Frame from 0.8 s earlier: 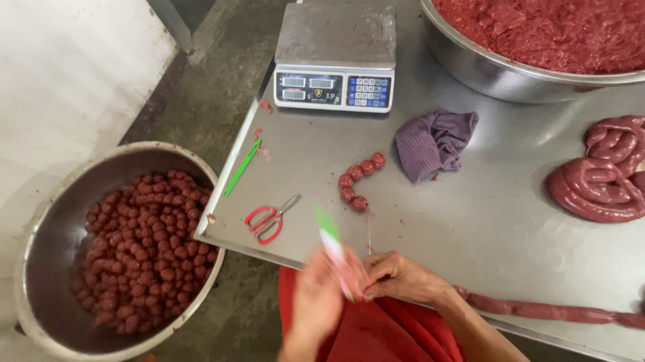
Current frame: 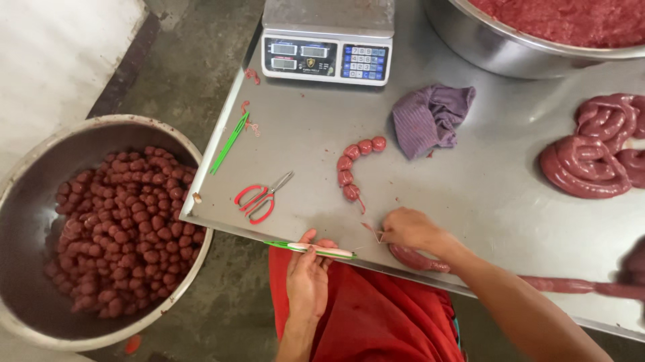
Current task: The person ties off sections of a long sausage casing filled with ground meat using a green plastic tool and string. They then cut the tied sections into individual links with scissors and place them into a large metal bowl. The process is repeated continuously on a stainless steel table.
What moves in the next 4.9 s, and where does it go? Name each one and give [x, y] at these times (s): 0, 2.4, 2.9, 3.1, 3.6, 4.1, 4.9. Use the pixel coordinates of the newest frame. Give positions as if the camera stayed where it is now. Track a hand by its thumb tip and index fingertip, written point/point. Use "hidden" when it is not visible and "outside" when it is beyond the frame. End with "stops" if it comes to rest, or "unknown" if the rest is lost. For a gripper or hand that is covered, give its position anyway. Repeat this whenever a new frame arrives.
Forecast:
green netting needle wound with white string: [310, 248] hidden hidden hidden hidden [415, 202] [348, 181]
long sausage partly tied into links: [413, 257] [492, 267] [458, 256] [560, 282] [429, 241] [432, 243] [426, 239]
right hand: [383, 239]/[394, 238] [386, 204]/[387, 205] [406, 210]/[405, 208] [415, 231]/[414, 228] [421, 240]/[425, 235] [443, 231]/[439, 220] [435, 212]/[432, 206]

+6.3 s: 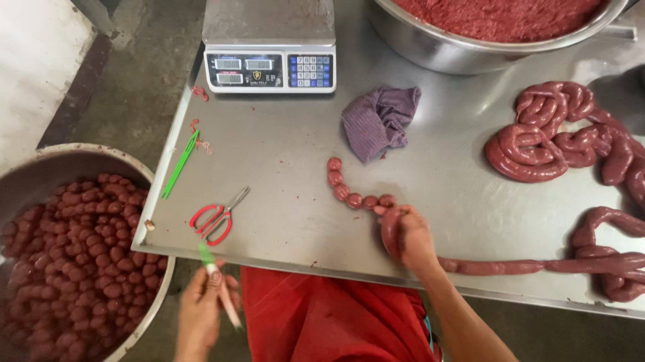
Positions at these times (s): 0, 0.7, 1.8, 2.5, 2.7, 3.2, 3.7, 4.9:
green netting needle wound with white string: [219, 284] [329, 228] [329, 182] [234, 204] [199, 188] [217, 203] [217, 203] [212, 193]
long sausage partly tied into links: [390, 236] [379, 247] [373, 247] [355, 226] [357, 234] [382, 227] [404, 241] [357, 215]
left hand: [221, 276]/[229, 273] [343, 238]/[337, 234] [348, 196]/[313, 181] [233, 220]/[222, 205] [207, 202]/[194, 193] [372, 223]/[376, 208] [366, 172]/[363, 166] [230, 223]/[215, 202]
right hand: [404, 215]/[395, 211] [363, 221]/[357, 226] [384, 263]/[384, 253] [368, 243]/[378, 227] [377, 248]/[384, 245] [376, 229]/[384, 230] [427, 260]/[439, 257] [355, 134]/[376, 91]

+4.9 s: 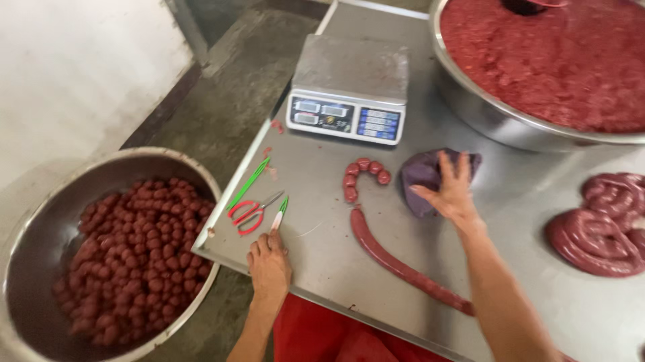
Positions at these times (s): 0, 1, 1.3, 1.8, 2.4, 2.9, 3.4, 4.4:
green netting needle wound with white string: [276, 221] [241, 216] [248, 191] [393, 213] [347, 233] [320, 220] [267, 279] [417, 229]
long sausage partly tied into links: [403, 271] [371, 240] [417, 282] [400, 270] [404, 273] [399, 271] [402, 273] [404, 290]
purple cloth: [438, 179] [457, 196] stops
left hand: [280, 252]/[272, 230] [246, 240]/[241, 219] [240, 220]/[236, 199] [379, 224]/[376, 216] [327, 243]/[341, 224] [335, 240]/[341, 233] [261, 298]/[300, 317] [413, 242]/[408, 240]
right hand: [413, 192]/[440, 156] [356, 245]/[369, 223] [340, 248]/[351, 241] [353, 251]/[356, 228] [357, 256]/[352, 240] [356, 245]/[363, 240] [352, 245]/[358, 244] [359, 287]/[360, 262]

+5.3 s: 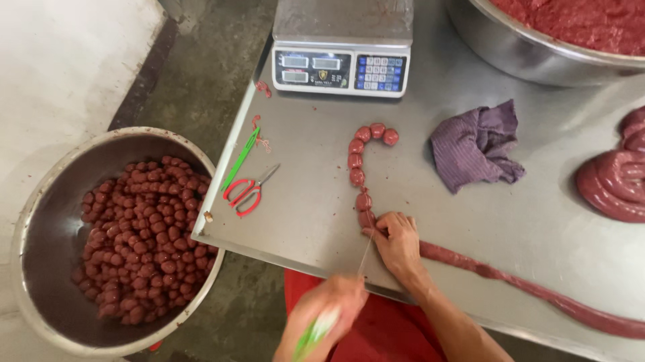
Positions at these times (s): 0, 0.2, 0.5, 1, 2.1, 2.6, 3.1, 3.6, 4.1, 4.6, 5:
green netting needle wound with white string: [321, 328] [319, 294] [298, 246] [411, 203] [391, 226] [357, 301] [343, 239] [429, 213] [382, 249] [409, 324] [438, 311]
long sausage partly tied into links: [423, 249] [426, 252] [390, 237] [442, 262] [414, 253] [404, 251] [413, 250] [418, 265] [418, 254] [417, 261] [415, 262]
left hand: [357, 294]/[359, 282] [341, 301]/[340, 289] [308, 250]/[307, 228] [407, 212]/[400, 198] [381, 243]/[381, 218] [370, 306]/[376, 291] [342, 260]/[341, 236] [432, 230]/[421, 208] [390, 250]/[396, 236] [420, 327]/[429, 318] [452, 326]/[458, 304]
right hand: [367, 231]/[380, 230] [367, 230]/[375, 224] [378, 221]/[382, 221] [385, 252]/[384, 234] [399, 247]/[396, 237] [382, 251]/[394, 243] [408, 247]/[407, 247] [403, 272]/[404, 250] [408, 265]/[404, 250] [402, 263]/[413, 256] [405, 257]/[413, 248]

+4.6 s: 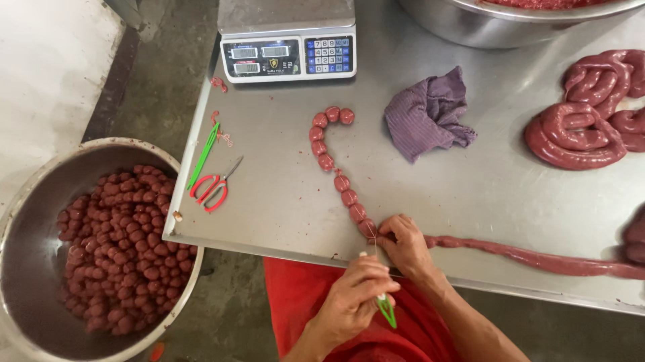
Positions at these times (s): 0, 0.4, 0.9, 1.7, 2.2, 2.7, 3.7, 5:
green netting needle wound with white string: [379, 295] [406, 280] [317, 249] [399, 197] [310, 209] [328, 190] [248, 254] [369, 218]
long sausage partly tied into links: [388, 237] [386, 238] [403, 227] [364, 229] [366, 229] [361, 224] [366, 222] [376, 236]
left hand: [388, 295]/[393, 284] [417, 290]/[421, 269] [317, 256]/[319, 238] [373, 180]/[362, 171] [297, 217]/[307, 203] [324, 201]/[325, 193] [255, 254]/[245, 233] [353, 236]/[356, 216]
right hand: [374, 241]/[384, 233] [376, 235]/[382, 225] [401, 219]/[400, 219] [353, 234]/[354, 219] [367, 232]/[359, 218] [352, 232]/[362, 216] [359, 213]/[360, 211] [370, 249]/[360, 234]

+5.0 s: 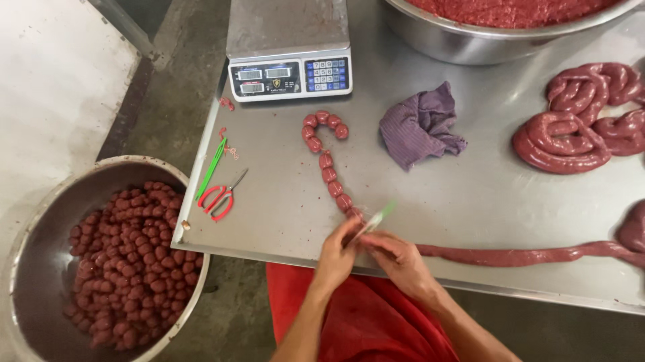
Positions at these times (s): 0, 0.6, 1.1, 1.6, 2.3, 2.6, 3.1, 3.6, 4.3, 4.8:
green netting needle wound with white string: [371, 223] [372, 221] [362, 225] [350, 211] [412, 326] [311, 262] [329, 265] [359, 287] [327, 283] [320, 275]
long sausage partly tied into links: [378, 239] [403, 250] [399, 245] [371, 243] [375, 234] [372, 233] [371, 232] [374, 235] [369, 245] [387, 257]
left hand: [356, 241]/[359, 221] [369, 228]/[368, 218] [358, 229]/[357, 222] [357, 220]/[358, 211] [410, 344]/[416, 340] [317, 273]/[333, 264] [336, 283]/[348, 275] [361, 308]/[386, 301] [336, 296]/[344, 276] [316, 284]/[315, 266]
right hand: [372, 252]/[362, 238] [418, 277]/[427, 250] [413, 258]/[411, 240] [367, 253]/[377, 245] [378, 237]/[382, 235] [377, 248]/[378, 234] [373, 239]/[379, 234] [376, 243]/[376, 231] [368, 252]/[371, 229] [388, 243]/[379, 242]

